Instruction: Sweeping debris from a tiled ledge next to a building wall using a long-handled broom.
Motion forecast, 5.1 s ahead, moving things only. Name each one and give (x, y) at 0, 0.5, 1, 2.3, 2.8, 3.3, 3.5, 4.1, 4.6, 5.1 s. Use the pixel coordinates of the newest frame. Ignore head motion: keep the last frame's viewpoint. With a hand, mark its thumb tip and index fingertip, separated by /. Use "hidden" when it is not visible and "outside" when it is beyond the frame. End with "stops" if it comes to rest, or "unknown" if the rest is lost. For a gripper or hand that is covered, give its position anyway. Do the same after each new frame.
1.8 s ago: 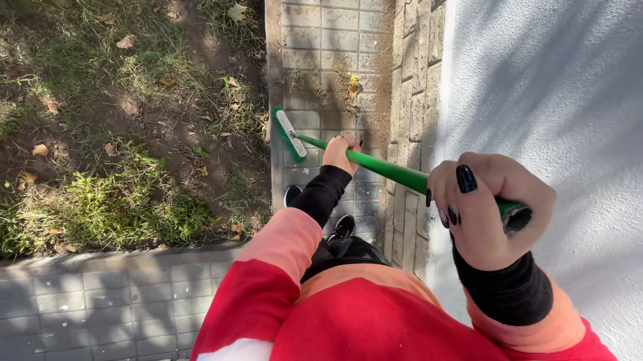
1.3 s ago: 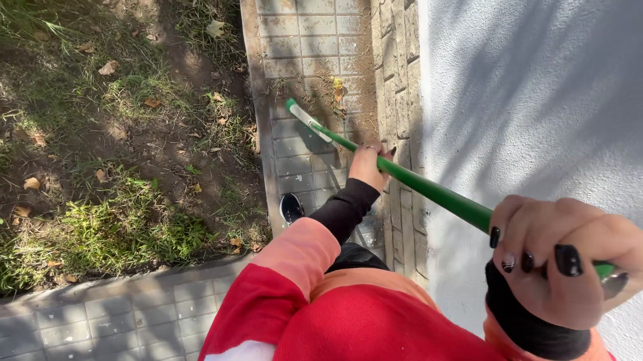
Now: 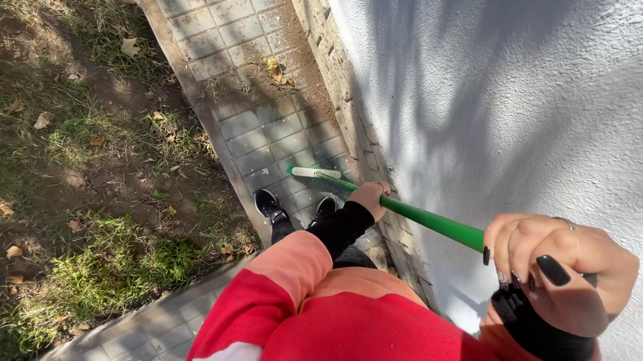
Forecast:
green long-handled broom: (392, 205) (410, 179) (422, 194) (387, 199) (406, 234) (416, 259) (414, 246) (343, 207) (287, 219) (242, 142)
left hand: (385, 198)/(385, 196) (388, 172)/(393, 161) (394, 181)/(392, 177) (363, 188)/(364, 173) (393, 220)/(380, 220) (404, 255)/(407, 250) (399, 241)/(402, 235) (339, 191)/(333, 192) (306, 199)/(301, 192) (274, 131)/(274, 115)
right hand: (545, 264)/(545, 292) (547, 279)/(562, 286) (608, 301)/(627, 310) (518, 312)/(529, 305) outside outside outside (447, 335)/(448, 341) (352, 297)/(375, 314) (223, 249)/(251, 237)

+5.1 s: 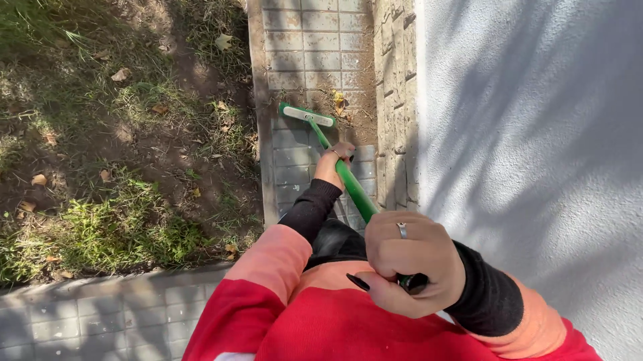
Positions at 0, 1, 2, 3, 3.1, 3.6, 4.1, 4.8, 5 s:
green long-handled broom: (345, 174) (387, 41) outside outside outside outside outside (418, 91) (430, 89)
left hand: (348, 166)/(354, 153) (383, 62)/(377, 54) (359, 29)/(356, 10) (343, 29)/(344, 22) (352, 28)/(351, 18) (360, 3)/outside (376, 29)/(376, 18) (403, 139)/(409, 131) (403, 135)/(410, 120)
right hand: (369, 274)/(403, 274) outside outside outside outside outside outside (548, 18)/(550, 34) (584, 67)/(582, 82)

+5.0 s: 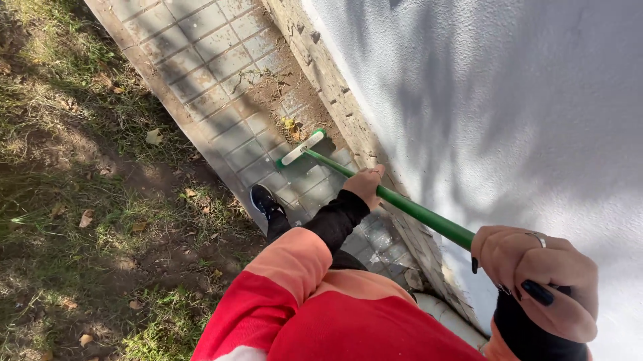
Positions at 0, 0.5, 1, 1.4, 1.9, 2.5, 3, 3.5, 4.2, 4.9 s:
green long-handled broom: (388, 195) (393, 202) (455, 254) (423, 224) (473, 274) (417, 236) (466, 280) (404, 235) (365, 206) (338, 180)
small pile of dry leaves and debris: (292, 128) (320, 109) (254, 74) stops
left hand: (379, 195)/(378, 178) (363, 187)/(370, 168) (423, 231)/(425, 228) (387, 203)/(397, 188) (436, 248)/(438, 241) (375, 207)/(383, 197) (426, 250)/(428, 244) (366, 204)/(370, 197) (341, 183)/(345, 176) (333, 166)/(333, 158)
right hand: (536, 299)/(538, 296) (525, 322)/(523, 314) outside (549, 338)/(543, 340) outside (530, 358)/(526, 352) outside outside/(538, 357) (480, 327)/(487, 317) (450, 284)/(455, 276)

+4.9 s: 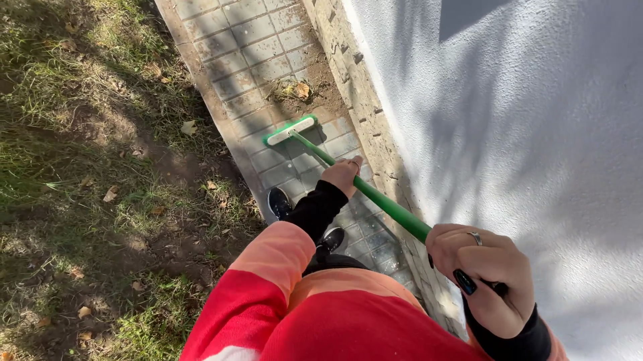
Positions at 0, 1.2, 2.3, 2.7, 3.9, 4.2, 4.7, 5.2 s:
green long-handled broom: (365, 188) (284, 149) (239, 69) outside outside outside outside outside
left hand: (356, 177)/(358, 169) (300, 138)/(299, 123) (268, 91)/(269, 72) (285, 31)/(282, 18) (271, 14)/(268, 8) outside outside outside
right hand: (470, 291)/(476, 285) (356, 240)/(367, 259) (258, 4)/(300, 19) outside outside outside outside outside

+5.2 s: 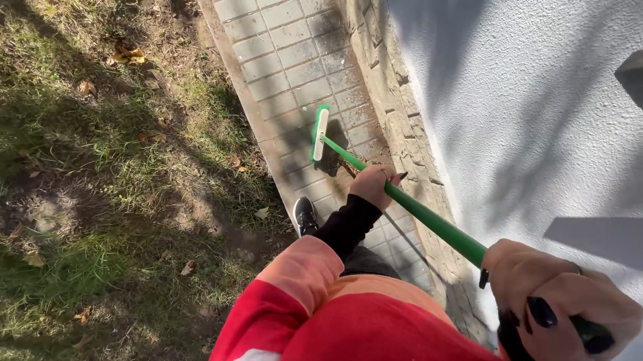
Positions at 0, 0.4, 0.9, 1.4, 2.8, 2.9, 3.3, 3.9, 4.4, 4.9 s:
green long-handled broom: (396, 194) (365, 196) (406, 220) (478, 286) (467, 230) (476, 239) (486, 294) (443, 254) (483, 315) (442, 280)
small pile of dry leaves and debris: (351, 165) (351, 165) (351, 165) (351, 165) (401, 140) (415, 134) (311, 85) stops
left hand: (400, 179)/(391, 187) (357, 188)/(364, 177) (396, 200)/(397, 186) (458, 261)/(455, 256) (433, 201)/(424, 200) (441, 213)/(435, 212) (452, 275)/(447, 269) (415, 230)/(411, 227) (448, 289)/(448, 285) (412, 247)/(409, 245)
right hand: (539, 293)/(542, 309) (486, 254)/(475, 264) outside outside (610, 355)/outside outside outside outside outside outside

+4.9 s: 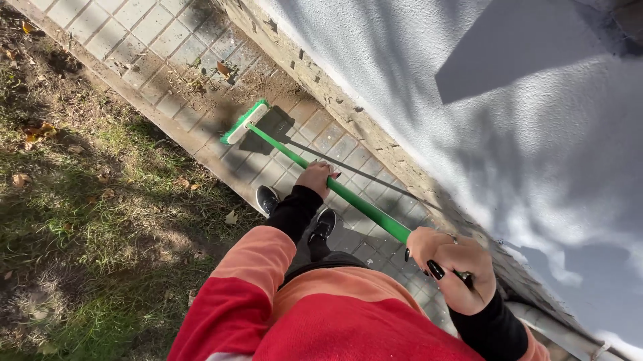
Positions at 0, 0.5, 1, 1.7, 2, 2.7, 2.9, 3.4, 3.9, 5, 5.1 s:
green long-handled broom: (339, 189) (365, 192) (362, 192) (387, 203) (360, 201) (465, 250) (469, 243) (404, 215) (449, 224) (393, 182) (377, 177)
left hand: (335, 175)/(332, 175) (364, 185)/(357, 184) (352, 186)/(352, 182) (370, 198)/(369, 192) (340, 192)/(339, 190) (441, 250)/(442, 245) (442, 239)/(440, 235) (378, 205)/(373, 202) (427, 216)/(418, 214) (376, 181)/(377, 178) (366, 173)/(361, 171)
right hand: (440, 272)/(449, 279) (468, 277)/(478, 280) (476, 273)/(480, 284) (511, 287)/(511, 295) (464, 272)/(474, 280) outside (620, 350)/outside (521, 309)/(520, 313) (594, 334)/(602, 343) (500, 263)/(502, 274) (472, 258)/(470, 267)

